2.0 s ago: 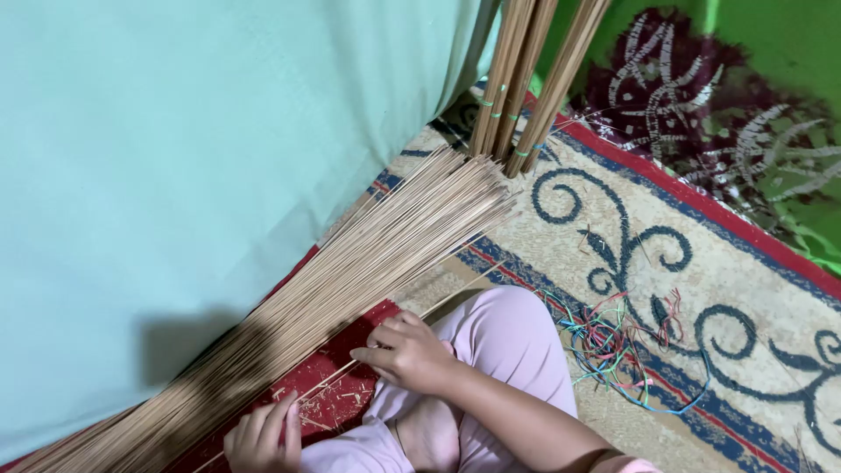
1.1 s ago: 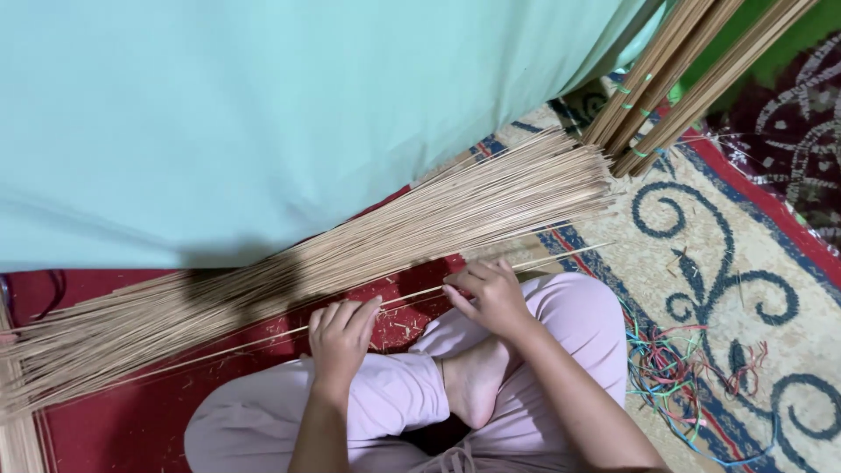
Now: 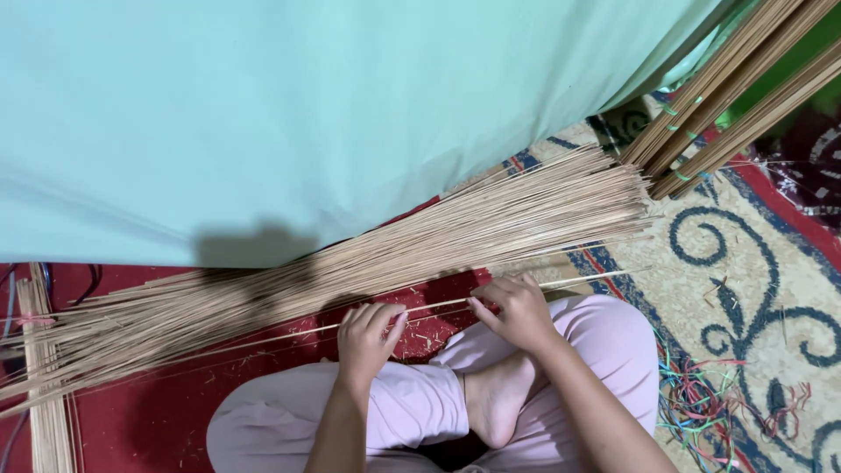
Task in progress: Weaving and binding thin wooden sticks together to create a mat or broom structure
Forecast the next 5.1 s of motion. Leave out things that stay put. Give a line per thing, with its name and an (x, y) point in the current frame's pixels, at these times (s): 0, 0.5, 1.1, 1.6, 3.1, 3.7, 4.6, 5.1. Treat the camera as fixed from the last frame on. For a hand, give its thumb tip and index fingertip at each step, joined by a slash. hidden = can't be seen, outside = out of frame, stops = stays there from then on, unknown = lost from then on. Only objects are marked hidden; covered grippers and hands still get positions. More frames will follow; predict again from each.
thin wooden stick: (355, 323) (353, 355) (337, 363) (346, 362) (431, 322) (363, 298) (399, 338) (411, 317)
left hand: (405, 314)/(404, 309) (405, 325)/(406, 322) (405, 325)/(401, 321) (404, 327)/(396, 323) (410, 317)/(410, 313) (335, 311)/(328, 302) (383, 321)/(369, 322) (400, 314)/(392, 311)
right hand: (470, 301)/(472, 295) (480, 312)/(484, 305) (480, 311)/(484, 304) (477, 309)/(488, 302) (458, 309)/(448, 303) (471, 284)/(466, 276) (450, 316)/(446, 311) (449, 307)/(452, 304)

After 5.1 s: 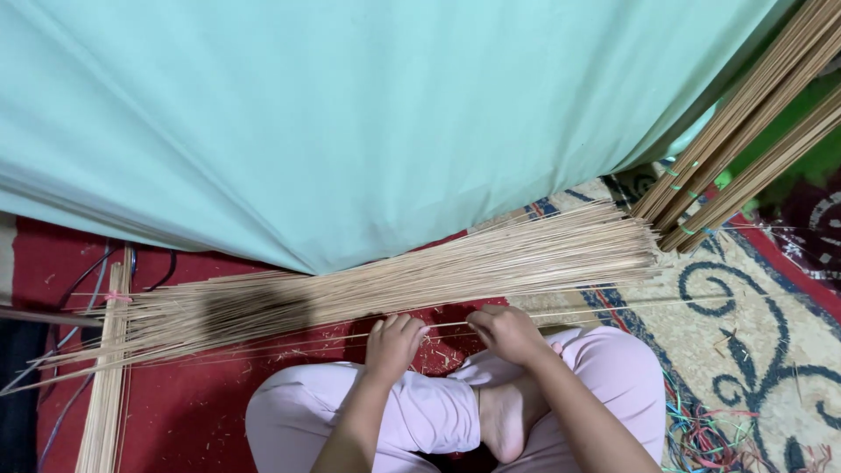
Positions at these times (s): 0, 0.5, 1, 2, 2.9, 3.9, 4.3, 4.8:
thin wooden stick: (440, 325) (445, 309) (406, 312) (395, 317) (393, 341) stops
thin wooden stick: hidden hidden hidden hidden hidden hidden (377, 301) (359, 326)
left hand: (427, 332)/(420, 329) (324, 325)/(306, 334) (328, 322)/(314, 333) (388, 340)/(389, 325) (405, 340)/(399, 327) (398, 302)/(389, 299) (391, 295)/(386, 291) (367, 333)/(359, 323)
right hand: (472, 329)/(475, 328) (485, 316)/(483, 310) (496, 317)/(477, 303) (526, 334)/(523, 319) (554, 314)/(550, 314) (548, 282)/(552, 276) (544, 280)/(552, 269) (540, 311)/(544, 306)

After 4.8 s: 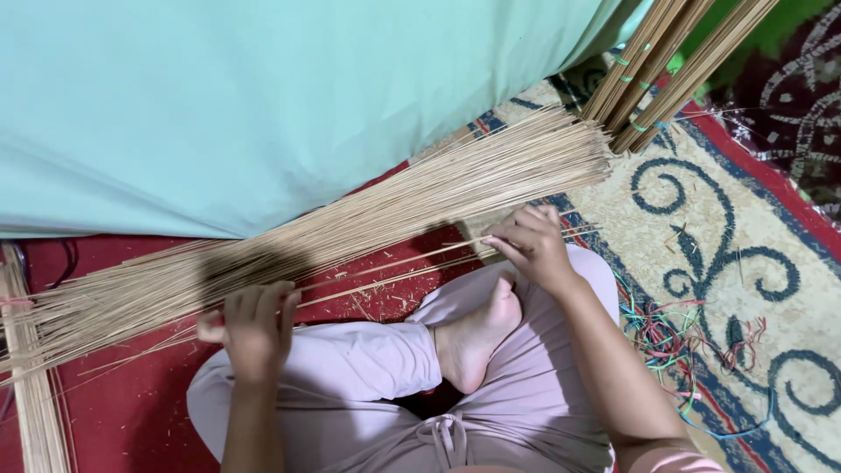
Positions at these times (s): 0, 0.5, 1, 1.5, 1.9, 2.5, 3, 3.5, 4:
thin wooden stick: (282, 293) (282, 352) (320, 339) (333, 344) (346, 341) (434, 334) (424, 355) (425, 347) (429, 347)
left hand: (298, 296)/(288, 287) (377, 327)/(372, 327) (326, 336)/(329, 339) (317, 351)/(321, 352) (328, 346)/(326, 346) (363, 356)/(360, 352) (369, 367)/(353, 372) (352, 366)/(335, 369) (387, 359)/(384, 352)
right hand: (485, 241)/(489, 236) (460, 309)/(462, 309) (636, 326)/(639, 298) (634, 267)/(629, 255) (582, 302)/(573, 286) (543, 303)/(541, 301) (498, 335)/(487, 336) (503, 332)/(505, 330) (454, 350)/(446, 341)

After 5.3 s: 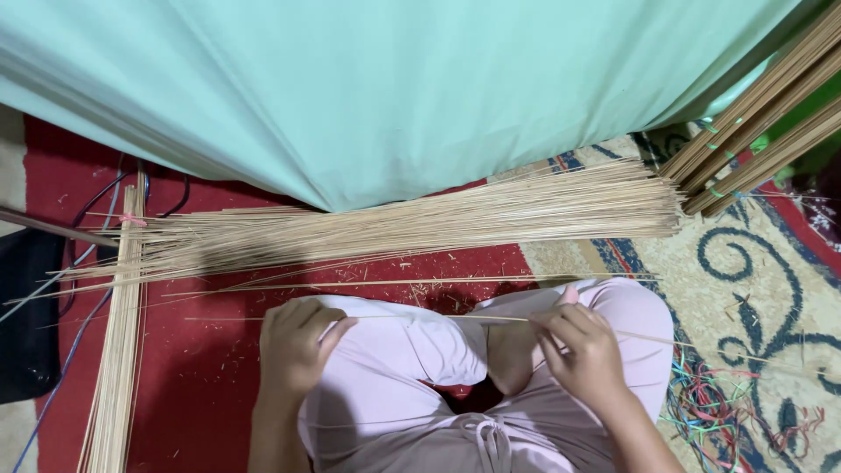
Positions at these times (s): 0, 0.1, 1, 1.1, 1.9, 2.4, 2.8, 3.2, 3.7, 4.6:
thin wooden stick: (552, 322) (555, 318) (488, 286) (487, 285) (534, 338) (517, 320) (510, 282) (516, 290) (534, 324) (532, 327)
left hand: (355, 321)/(340, 320) (327, 324)/(314, 322) (371, 305)/(370, 303) (365, 305)/(362, 304) (460, 335)/(454, 336) (428, 327)/(436, 326) (420, 287)/(421, 291) (409, 296)/(411, 301) (406, 335)/(403, 341) (420, 327)/(425, 320)
right hand: (538, 327)/(530, 321) (554, 324)/(547, 316) (574, 294)/(566, 287) (584, 290)/(573, 285) (490, 345)/(473, 330) (476, 329)/(469, 325) (478, 290)/(478, 289) (483, 296)/(477, 289) (506, 330)/(504, 323) (533, 327)/(528, 324)

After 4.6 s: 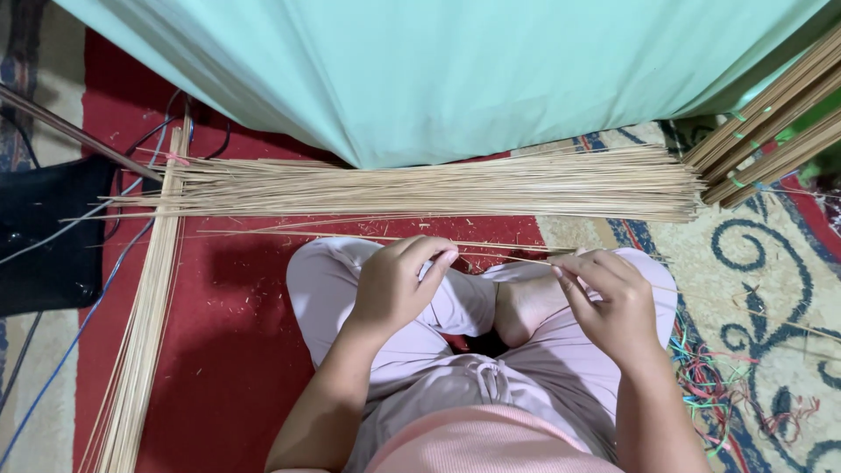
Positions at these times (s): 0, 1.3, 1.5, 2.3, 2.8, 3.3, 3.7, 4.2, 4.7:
thin wooden stick: (552, 264) (569, 286) (569, 287) (552, 266) (556, 251) (555, 259) (552, 263) (547, 269) (547, 273)
left hand: (449, 255)/(455, 249) (450, 290)/(445, 293) (436, 282)/(437, 289) (430, 258)/(426, 261) (443, 249)/(434, 254) (428, 252)/(428, 260) (431, 255)/(428, 260) (427, 261)/(429, 266) (440, 268)/(434, 270)
right hand: (552, 269)/(548, 264) (560, 287)/(555, 285) (553, 294)/(547, 286) (532, 268)/(530, 262) (542, 252)/(537, 246) (542, 263)/(534, 254) (543, 269)/(539, 264) (557, 279)/(553, 269) (558, 281)/(555, 273)

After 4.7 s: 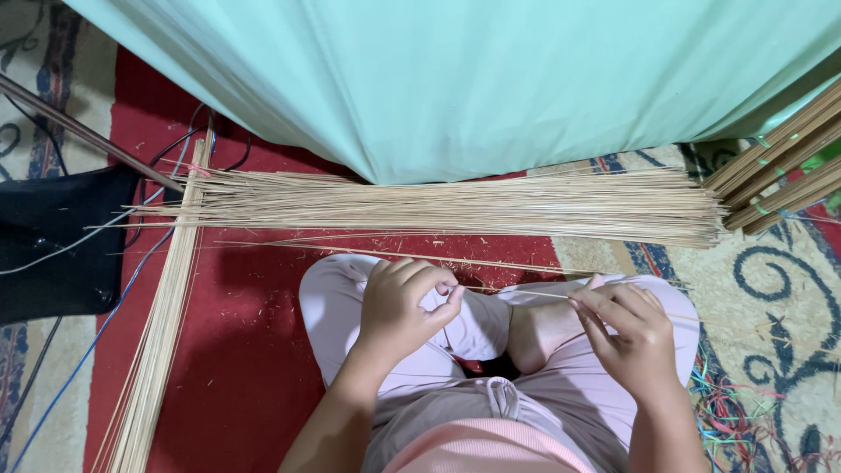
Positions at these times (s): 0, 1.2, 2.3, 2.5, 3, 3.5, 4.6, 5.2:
thin wooden stick: (568, 297) (561, 295) (557, 303) (560, 301) (566, 295) (561, 291) (542, 287) (556, 279)
left hand: (458, 287)/(452, 290) (438, 283)/(442, 290) (427, 283)/(425, 296) (424, 282)/(425, 291) (425, 273)/(430, 269) (438, 270)/(409, 264) (414, 273)/(419, 277) (439, 267)/(435, 265)
right hand: (578, 305)/(575, 296) (575, 300)/(568, 295) (561, 310)/(557, 302) (564, 307)/(559, 301) (569, 301)/(565, 296) (563, 293)/(558, 292) (549, 297)/(542, 286) (566, 285)/(559, 280)

